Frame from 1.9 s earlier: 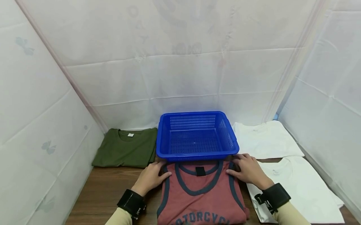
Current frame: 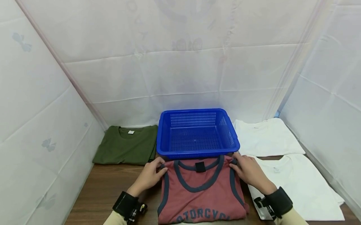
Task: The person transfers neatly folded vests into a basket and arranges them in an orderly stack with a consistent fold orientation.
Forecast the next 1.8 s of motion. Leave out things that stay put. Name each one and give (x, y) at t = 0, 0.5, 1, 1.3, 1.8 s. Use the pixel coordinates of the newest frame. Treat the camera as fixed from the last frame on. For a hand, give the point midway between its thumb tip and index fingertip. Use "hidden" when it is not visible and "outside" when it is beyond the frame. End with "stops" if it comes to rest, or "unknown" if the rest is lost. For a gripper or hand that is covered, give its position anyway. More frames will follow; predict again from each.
red tank top with dark trim: (202, 191) (202, 189) (201, 180) (199, 172) (199, 162)
left hand: (162, 168) (159, 166) (156, 157) (153, 153) (158, 143)
right hand: (227, 164) (229, 161) (238, 154) (238, 152) (232, 141)

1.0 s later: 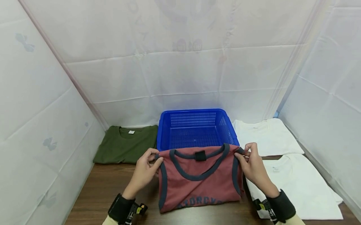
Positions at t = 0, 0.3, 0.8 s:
red tank top with dark trim: (200, 179) (199, 171) (199, 161)
left hand: (156, 156) (153, 153) (158, 143)
right hand: (237, 153) (237, 151) (232, 141)

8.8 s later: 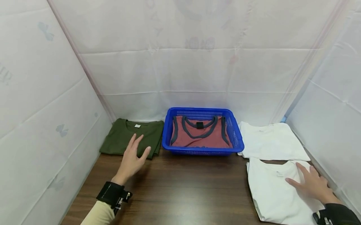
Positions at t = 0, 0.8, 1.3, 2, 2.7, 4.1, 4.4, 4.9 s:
folded white shirt: (288, 192) (275, 190) (258, 189) (237, 189) (214, 188) (203, 188) stops
right hand: (290, 171) (279, 172) (266, 173) (249, 173) (227, 173) (219, 173) (220, 167) (222, 161)

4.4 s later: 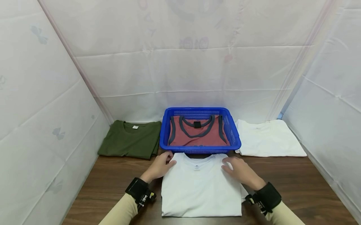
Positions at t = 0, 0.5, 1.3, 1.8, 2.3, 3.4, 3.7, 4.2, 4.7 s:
left hand: (169, 162) (168, 162) (171, 163) (168, 162) (166, 161) (165, 160) (165, 167) (165, 169) (164, 172)
right hand: (218, 165) (220, 159) (224, 158) (219, 166) stops

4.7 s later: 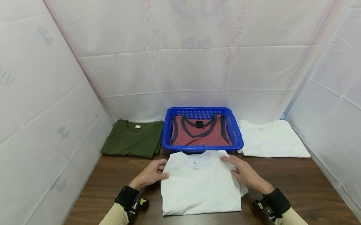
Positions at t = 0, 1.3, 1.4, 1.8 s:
folded white shirt: (201, 183) (200, 177) (200, 175) (199, 167)
left hand: (166, 171) (163, 167) (163, 165) (159, 156)
right hand: (222, 166) (229, 170) (230, 169) (230, 162)

